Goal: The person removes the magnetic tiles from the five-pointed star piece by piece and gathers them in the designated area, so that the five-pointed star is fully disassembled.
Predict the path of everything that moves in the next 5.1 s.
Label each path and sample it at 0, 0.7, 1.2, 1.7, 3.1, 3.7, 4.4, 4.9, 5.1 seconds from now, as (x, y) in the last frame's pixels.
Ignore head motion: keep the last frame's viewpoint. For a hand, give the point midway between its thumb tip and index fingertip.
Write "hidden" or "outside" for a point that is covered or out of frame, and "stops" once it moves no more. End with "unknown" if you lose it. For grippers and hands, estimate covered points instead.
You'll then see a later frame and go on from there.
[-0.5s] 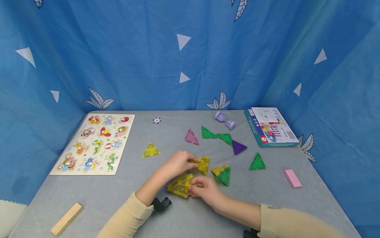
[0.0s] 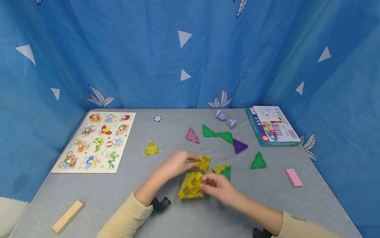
yellow triangular magnetic tile: (192, 186) (205, 189) (226, 143) (218, 149) (221, 151) stops
yellow triangular magnetic tile: hidden (195, 191) (191, 175) (192, 175) (182, 140) (171, 134) (170, 136) stops
purple triangular magnetic tile: hidden hidden (200, 176) (201, 177) (222, 141) (247, 175) (248, 179) stops
left hand: (199, 164) (198, 186) (188, 171) (190, 172) (176, 136) (167, 130) (167, 131) (175, 137) (189, 156)
right hand: (200, 188) (210, 186) (228, 142) (223, 149) (223, 145) (250, 175) (251, 177) (245, 164) (231, 157)

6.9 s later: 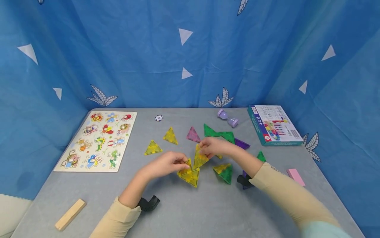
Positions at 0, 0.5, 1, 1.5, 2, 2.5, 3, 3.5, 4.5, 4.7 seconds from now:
yellow triangular magnetic tile: (185, 170) (185, 171) (190, 171) (172, 171) (164, 164) stops
yellow triangular magnetic tile: (191, 177) (192, 176) (199, 176) (196, 193) (186, 200) stops
green triangular magnetic tile: (226, 175) (226, 175) (226, 175) (226, 175) (226, 175) (226, 175) (226, 175) (229, 174) (229, 164) (222, 177)
green triangular magnetic tile: (218, 173) (218, 173) (218, 173) (218, 173) (218, 173) (218, 173) (218, 173) (221, 173) (201, 165) (201, 165)
yellow triangular magnetic tile: (221, 168) (221, 168) (221, 168) (221, 168) (221, 168) (221, 168) (221, 168) (220, 168) (197, 156) (196, 156)
left hand: (187, 170) (187, 169) (190, 168) (178, 164) (174, 162) (175, 162) (215, 169) (220, 173) (197, 160) (196, 161)
right hand: (199, 152) (198, 147) (199, 172) (197, 189) (188, 195) (195, 191) (225, 173) (224, 177) (233, 160) (226, 169)

